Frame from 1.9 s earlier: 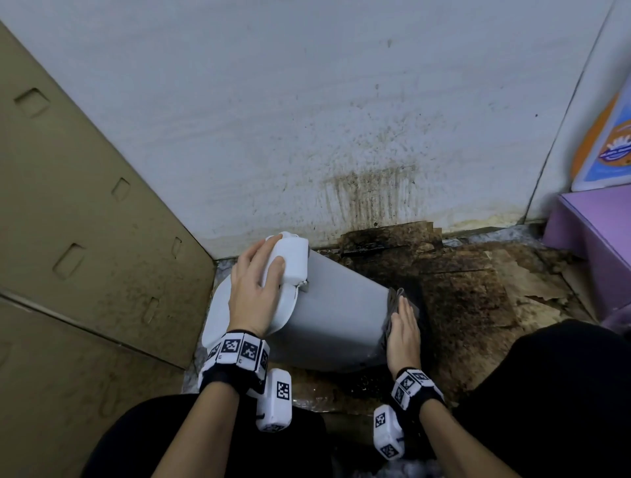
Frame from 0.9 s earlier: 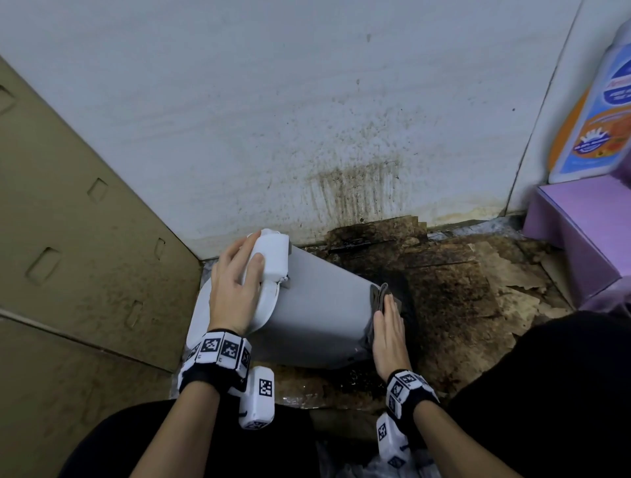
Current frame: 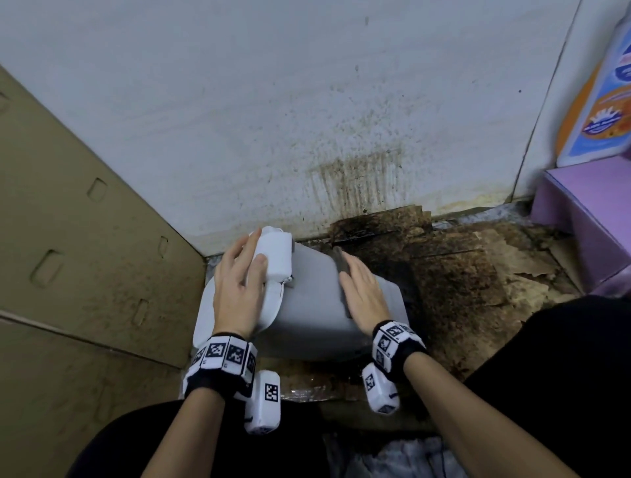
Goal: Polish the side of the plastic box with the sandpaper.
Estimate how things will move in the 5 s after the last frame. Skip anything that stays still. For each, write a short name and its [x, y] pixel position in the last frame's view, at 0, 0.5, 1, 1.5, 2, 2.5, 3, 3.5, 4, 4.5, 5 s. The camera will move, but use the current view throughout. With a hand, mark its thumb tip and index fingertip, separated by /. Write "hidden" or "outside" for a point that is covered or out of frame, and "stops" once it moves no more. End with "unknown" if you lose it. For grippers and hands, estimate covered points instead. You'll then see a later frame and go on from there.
folded dark grey sandpaper: [343, 271] [368, 273] [309, 273] [375, 295] [317, 276] [334, 286] [366, 294] [304, 262] [383, 288] [322, 273] [341, 278]
right hand: [344, 273]/[342, 253] [369, 273]/[371, 261] [316, 268]/[311, 241] [381, 295]/[380, 274] [326, 277]/[322, 249] [342, 295]/[335, 267] [370, 298]/[372, 279] [312, 258]/[309, 234] [386, 288]/[388, 275] [323, 271]/[326, 246] [346, 290]/[344, 263]

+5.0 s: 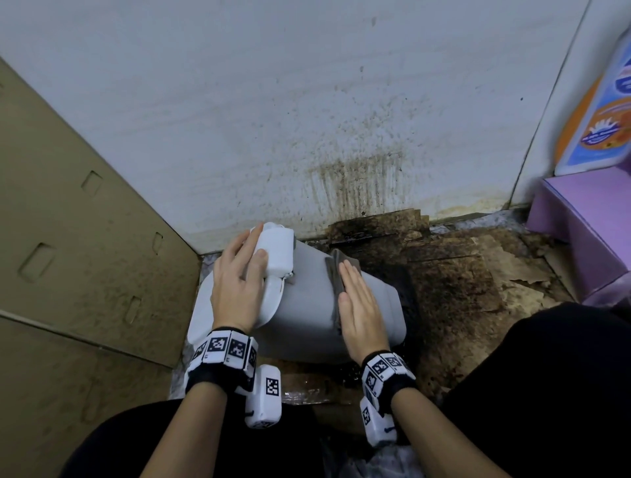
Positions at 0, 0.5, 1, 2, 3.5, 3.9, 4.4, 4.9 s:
folded dark grey sandpaper: [340, 280] [368, 289] [318, 273] [317, 273] [312, 275] [365, 301] [391, 304] [334, 274]
right hand: [345, 292]/[344, 266] [368, 296]/[373, 279] [319, 285]/[319, 257] [318, 284]/[319, 252] [307, 299]/[308, 265] [371, 314]/[369, 288] [391, 312]/[394, 296] [330, 284]/[337, 260]

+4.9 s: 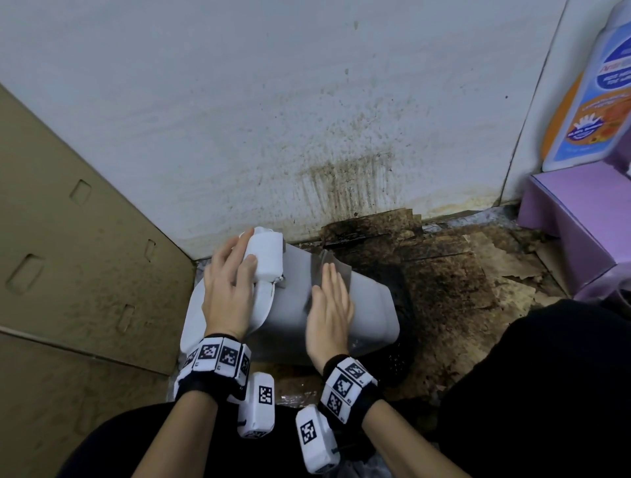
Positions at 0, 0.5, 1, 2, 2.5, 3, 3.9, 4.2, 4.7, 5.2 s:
grey plastic box with white lid: [287, 303] [288, 303] [288, 303] [281, 305] [279, 302] [297, 300] [345, 300] stops
folded dark grey sandpaper: [324, 276] [301, 273] [370, 288] [311, 251] [311, 246] [352, 238] [426, 244] [431, 272] [420, 300] [431, 269]
left hand: [245, 258]/[250, 230] [249, 259]/[254, 232] [248, 259]/[253, 233] [263, 255]/[262, 224] [271, 249]/[281, 232] [246, 256]/[255, 241] [266, 289]/[265, 296] [255, 273]/[254, 269] [258, 268]/[256, 264] [277, 282]/[245, 295]
right hand: [320, 286]/[327, 262] [298, 273]/[303, 246] [368, 287]/[374, 274] [314, 232]/[310, 226] [310, 230]/[313, 207] [349, 224]/[351, 204] [429, 232]/[429, 221] [441, 247]/[436, 240] [440, 274]/[443, 262] [441, 242]/[438, 239]

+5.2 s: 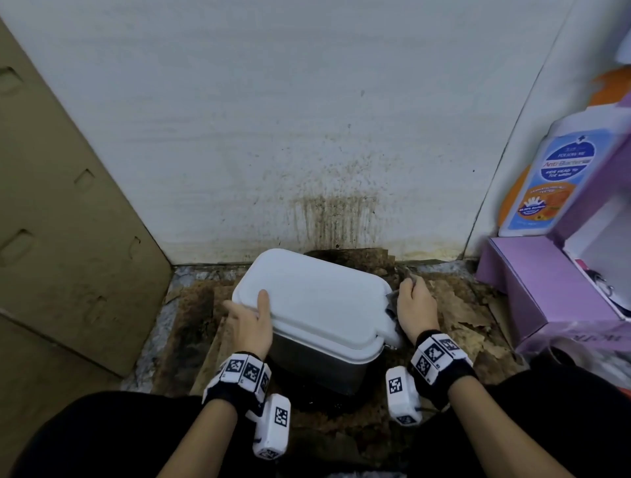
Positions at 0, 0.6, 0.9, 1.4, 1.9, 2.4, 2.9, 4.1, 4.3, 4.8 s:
grey plastic box with white lid: [315, 319] [314, 315] [311, 310] [321, 317] [320, 320] [321, 316] [325, 319] [315, 323] [310, 322] [291, 321]
folded dark grey sandpaper: [396, 301] [380, 295] [368, 307] [372, 326] [371, 316] [365, 317] [363, 331] [353, 335] [352, 338] [336, 334]
left hand: [262, 291]/[228, 300] [314, 306]/[284, 313] [296, 298]/[286, 307] [300, 301]/[288, 307] [307, 309]/[291, 330] [309, 305]/[296, 304] [308, 306]/[305, 301] [325, 303]/[314, 276] [328, 301]/[319, 276] [307, 301]/[292, 276]
right hand: [408, 278]/[406, 276] [378, 269]/[372, 267] [377, 284]/[374, 278] [386, 307]/[386, 300] [371, 291]/[368, 286] [373, 303]/[374, 293] [373, 314]/[379, 303] [366, 314]/[362, 299] [364, 317]/[361, 300] [341, 315]/[330, 303]

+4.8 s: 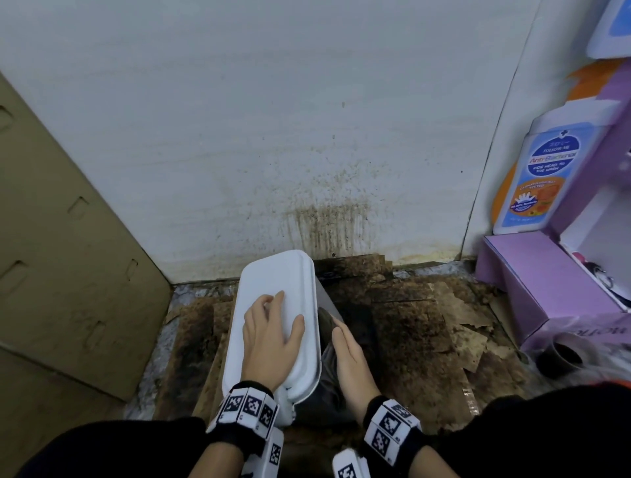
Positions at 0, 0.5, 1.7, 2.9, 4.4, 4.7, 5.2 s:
grey plastic box with white lid: [284, 335] [275, 339] [266, 337] stops
folded dark grey sandpaper: [329, 345] [332, 364] [330, 364] [333, 367] [328, 352] [296, 342] [299, 348]
left hand: [298, 314]/[282, 289] [269, 317]/[261, 292] [243, 323]/[239, 297] [243, 324]/[240, 298] [236, 326]/[233, 301] stops
right hand: [333, 326]/[322, 314] [341, 344]/[326, 342] [329, 363]/[334, 346] [333, 364]/[338, 355] [323, 351]/[335, 337] [293, 345]/[301, 324] [303, 359]/[303, 334]

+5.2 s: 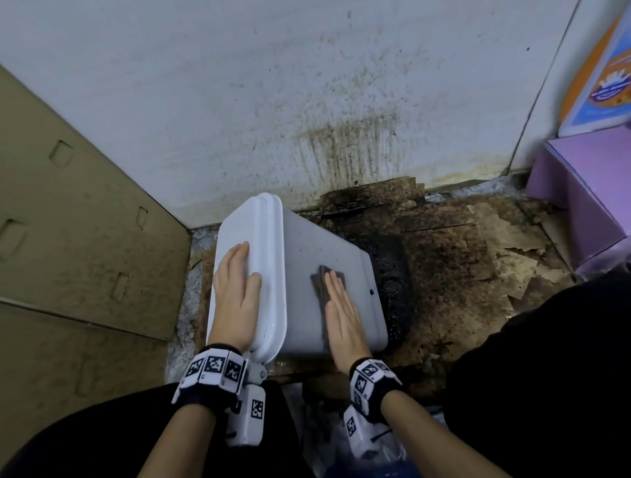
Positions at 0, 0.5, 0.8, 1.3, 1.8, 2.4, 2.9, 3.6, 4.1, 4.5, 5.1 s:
grey plastic box with white lid: [292, 281] [295, 280] [295, 277] [294, 278] [293, 278] [291, 279] [291, 279] [288, 281] [286, 279] [282, 278] [283, 272]
folded dark grey sandpaper: [326, 290] [369, 303] [366, 291] [364, 291] [305, 286] [360, 310] [305, 277] [294, 267] [330, 267] [291, 236] [343, 255]
right hand: [332, 302]/[330, 275] [369, 305]/[375, 290] [366, 290]/[373, 278] [370, 292]/[370, 283] [306, 296]/[303, 269] [359, 308]/[364, 289] [304, 284]/[304, 256] [291, 270]/[293, 240] [328, 266]/[336, 245] [288, 242]/[296, 219] [338, 247]/[345, 235]

